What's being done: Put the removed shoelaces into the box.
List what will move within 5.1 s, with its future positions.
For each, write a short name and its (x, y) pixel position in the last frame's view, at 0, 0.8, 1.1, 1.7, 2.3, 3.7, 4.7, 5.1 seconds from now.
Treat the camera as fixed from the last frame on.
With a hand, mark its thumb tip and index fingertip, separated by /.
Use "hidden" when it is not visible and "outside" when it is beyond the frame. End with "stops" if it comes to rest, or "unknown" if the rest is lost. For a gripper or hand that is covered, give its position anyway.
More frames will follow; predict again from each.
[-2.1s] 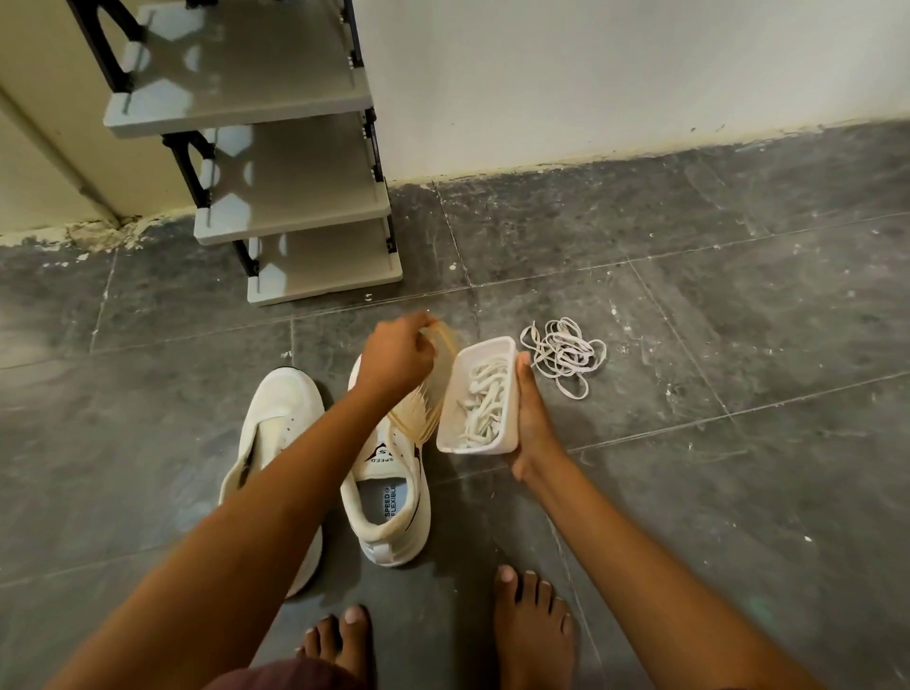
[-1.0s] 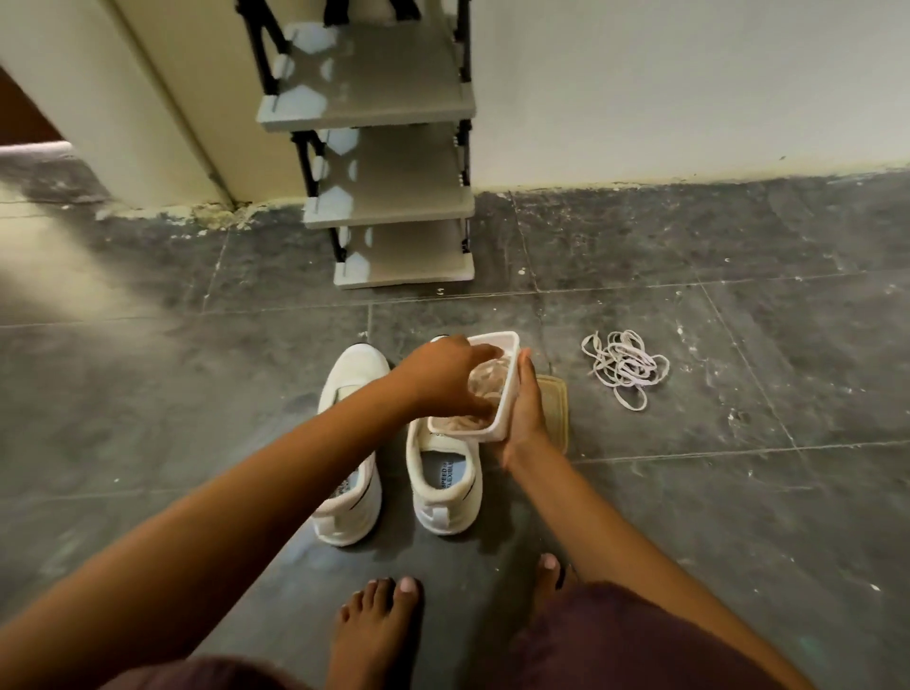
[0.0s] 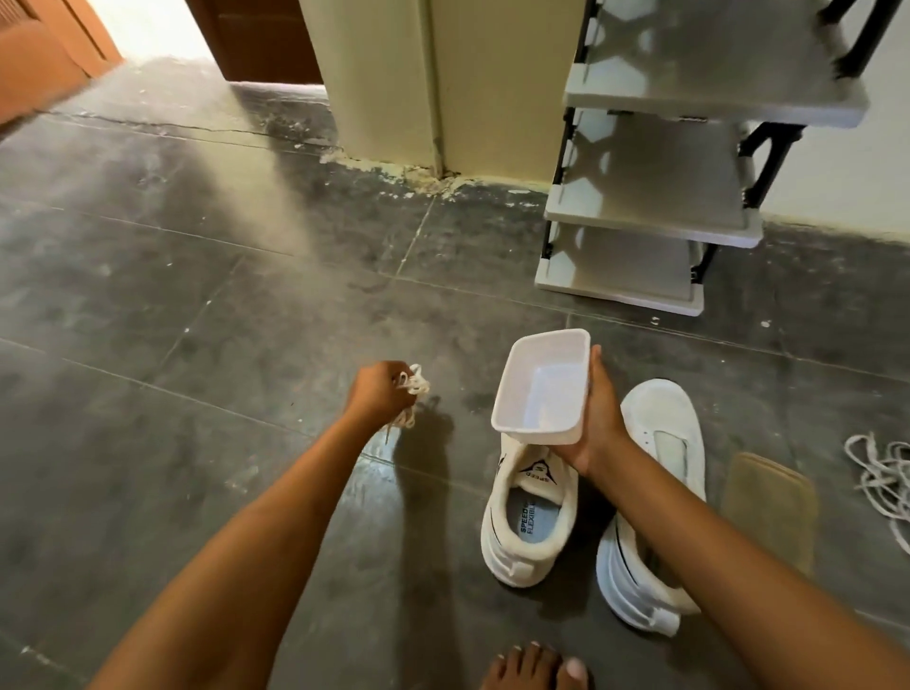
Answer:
white plastic box: (543, 387) (768, 466) (879, 525) (890, 541) (785, 509) (751, 488) (735, 458) (750, 474)
translucent orange lid: (769, 512) (769, 512) (776, 521) (796, 505) (888, 490) (782, 471) (746, 454) (761, 473)
bundle of cream shoelace: (411, 390) (403, 421) stops
left hand: (416, 393)/(410, 389) (682, 429)/(685, 415) (790, 534)/(756, 503) (767, 506)/(749, 489) (905, 541)/(870, 473) (800, 530)/(810, 495) (728, 382)/(706, 397) (751, 398)/(723, 407)
right hand: (592, 351)/(539, 357) (853, 441)/(769, 429) outside/(898, 486) outside/(908, 505) (877, 475)/(774, 447) (819, 450)/(745, 443) (802, 433)/(747, 432) (838, 408)/(779, 443)

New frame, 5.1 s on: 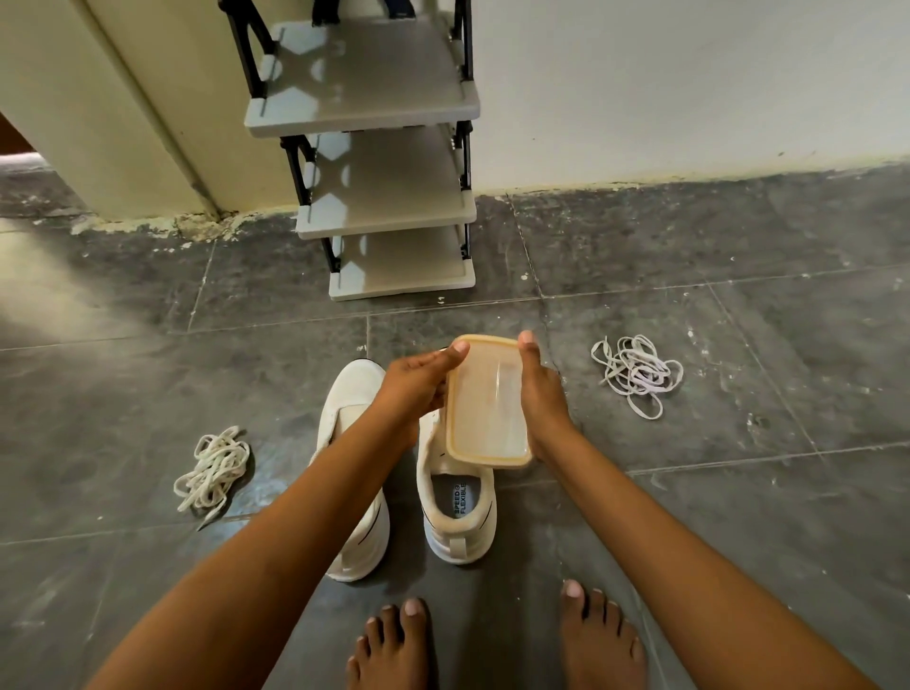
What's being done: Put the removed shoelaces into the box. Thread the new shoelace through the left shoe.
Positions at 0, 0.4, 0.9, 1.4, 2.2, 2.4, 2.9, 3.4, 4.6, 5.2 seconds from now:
white plastic box: (488, 403) (479, 297) (381, 82) (400, 53) stops
translucent orange lid: (488, 400) (479, 292) (379, 50) (397, 26) stops
bundle of cream shoelace: (213, 471) (213, 471) (213, 471) (213, 471) (213, 471) (213, 471) (243, 462) (199, 440) (270, 428) (270, 428)
single cream shoelace: hidden hidden hidden hidden hidden hidden hidden (119, 408) (114, 312) (281, 267)
left hand: (462, 344)/(462, 357) (445, 327)/(443, 318) (346, 95)/(345, 102) (373, 43)/(363, 51) (195, 432)/(195, 406) (141, 460)/(148, 450) (209, 497)/(206, 489) (96, 387)/(105, 376) outside (270, 327)/(298, 292)
right hand: (525, 331)/(501, 372) (526, 214)/(486, 266) (462, 108)/(478, 75) (435, 137)/(448, 84) (286, 432)/(294, 385) (223, 462)/(232, 421) (223, 429)/(222, 405) (199, 383)/(202, 352) (191, 358)/(194, 384) (279, 169)/(251, 187)

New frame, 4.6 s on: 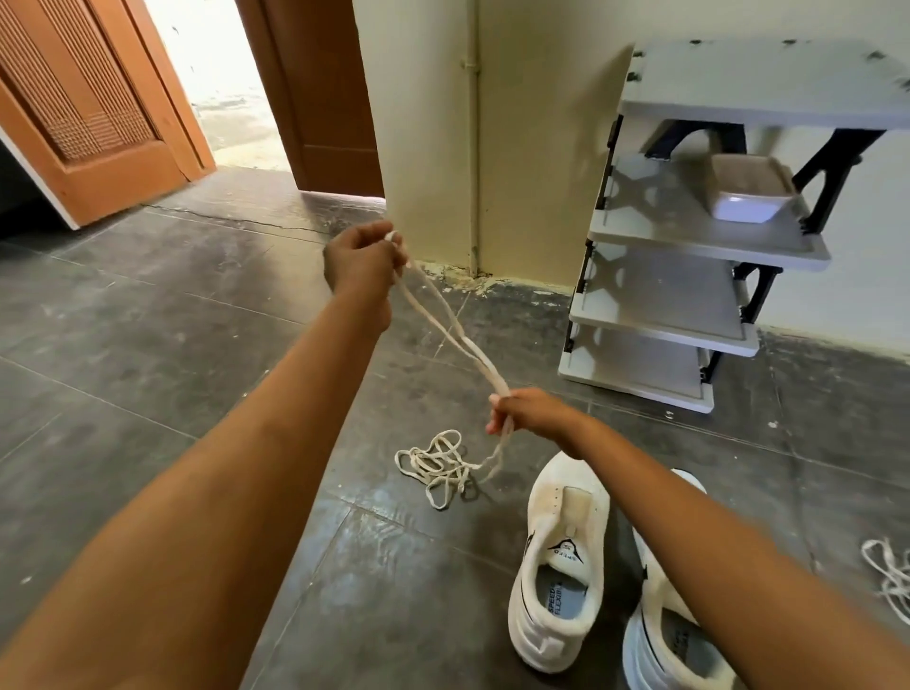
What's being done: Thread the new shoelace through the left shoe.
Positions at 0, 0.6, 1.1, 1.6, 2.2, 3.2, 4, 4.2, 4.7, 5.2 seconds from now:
single cream shoelace: (469, 349) (616, 359) (689, 362) (666, 432) (653, 417) (668, 469) (674, 423) (677, 425) (670, 423) (641, 395)
left hand: (393, 252)/(393, 230) (589, 405)/(620, 384) (685, 370)/(683, 373) (686, 381)/(680, 377) (618, 335)/(626, 309) (732, 436)/(741, 428) (688, 339)/(687, 340) (687, 338)/(692, 343) (681, 335)/(694, 341) (537, 300)/(540, 289)
right hand: (490, 399)/(489, 423) (645, 282)/(628, 293) (713, 375)/(707, 366) (673, 399)/(674, 395) (672, 400)/(669, 409) (690, 397)/(689, 398) (697, 351)/(692, 351) (693, 351)/(692, 355) (688, 350)/(663, 352) (695, 440)/(692, 466)

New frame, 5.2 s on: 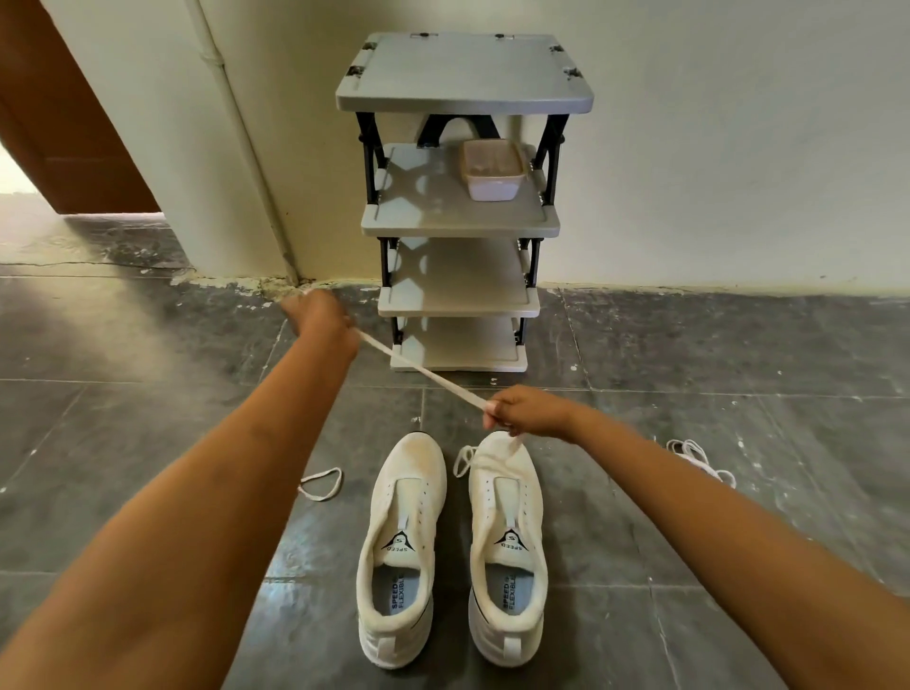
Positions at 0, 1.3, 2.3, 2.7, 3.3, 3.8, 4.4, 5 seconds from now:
single cream shoelace: (434, 377) (441, 370) (523, 447) (470, 442) (443, 491) (518, 470) stops
left hand: (316, 306)/(321, 293) (343, 349)/(330, 356) (416, 309)/(442, 320) (453, 350)/(461, 348) (383, 435)/(387, 434) (410, 488)/(387, 484) (362, 507)/(388, 493) (364, 499)/(389, 489)
right hand: (486, 406)/(485, 430) (535, 391)/(527, 408) (624, 345)/(635, 348) (452, 368)/(433, 374) (470, 469)/(467, 453) (406, 477)/(400, 482) (403, 490)/(401, 503) (404, 484)/(402, 497)

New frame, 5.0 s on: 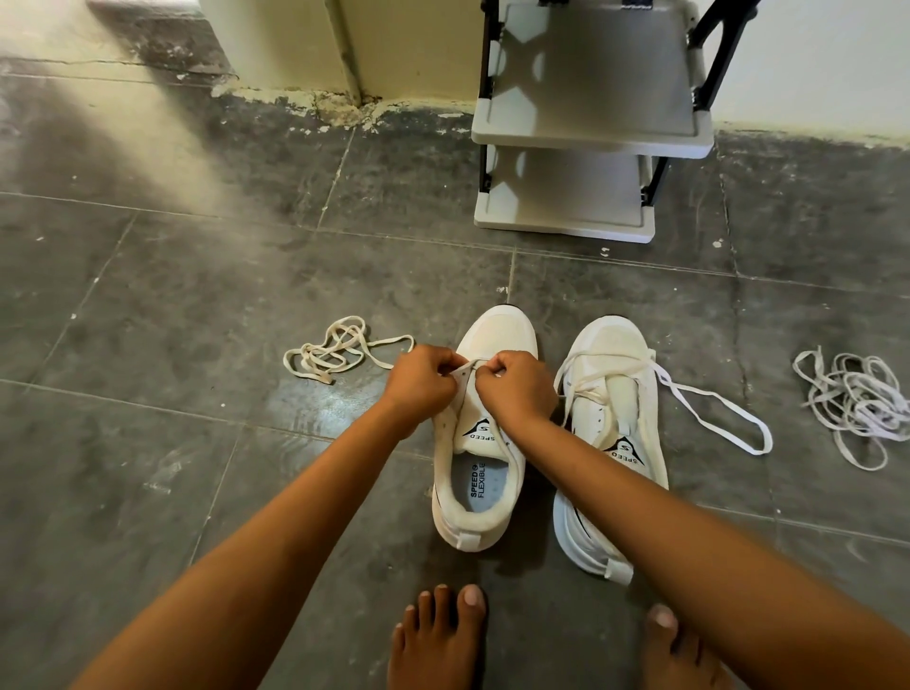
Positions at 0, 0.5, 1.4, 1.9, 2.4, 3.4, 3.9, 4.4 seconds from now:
single cream shoelace: (647, 370) (649, 371) (646, 367) (503, 364) (415, 265) (519, 370) stops
left hand: (443, 377)/(472, 369) (459, 372)/(471, 369) (471, 358)/(475, 365) (427, 279)/(424, 297) (461, 493)/(454, 465) (478, 365)/(465, 371) (484, 391)/(471, 380) (480, 386)/(471, 379)
right hand: (490, 365)/(486, 380) (489, 365)/(484, 377) (475, 404)/(504, 343) (462, 419)/(504, 340) (462, 422)/(504, 341) (556, 362)/(550, 361) (550, 423)/(541, 379) (551, 415)/(547, 399)

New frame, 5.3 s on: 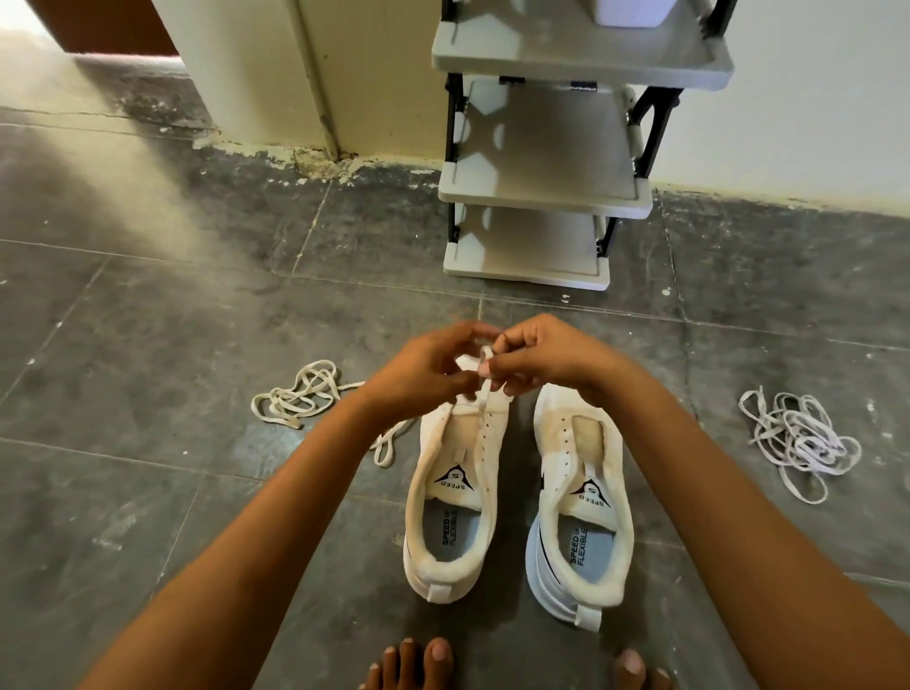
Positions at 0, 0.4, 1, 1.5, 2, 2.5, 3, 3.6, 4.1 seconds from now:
single cream shoelace: (481, 381) (461, 323) (466, 390) (476, 392) (394, 423) stops
left hand: (484, 377)/(504, 346) (418, 325)/(421, 334) (489, 376)/(497, 353) (482, 374)/(481, 372) (469, 419)/(480, 418) (474, 414)/(480, 414) (474, 420)/(472, 409) (468, 414)/(479, 413) (471, 414)/(479, 413)
right hand: (479, 374)/(483, 376) (503, 337)/(493, 348) (480, 370)/(477, 331) (487, 367)/(485, 379) (485, 432)/(493, 416) (484, 436)/(493, 411) (478, 434)/(490, 413) (498, 436)/(488, 417) (500, 438)/(486, 414)

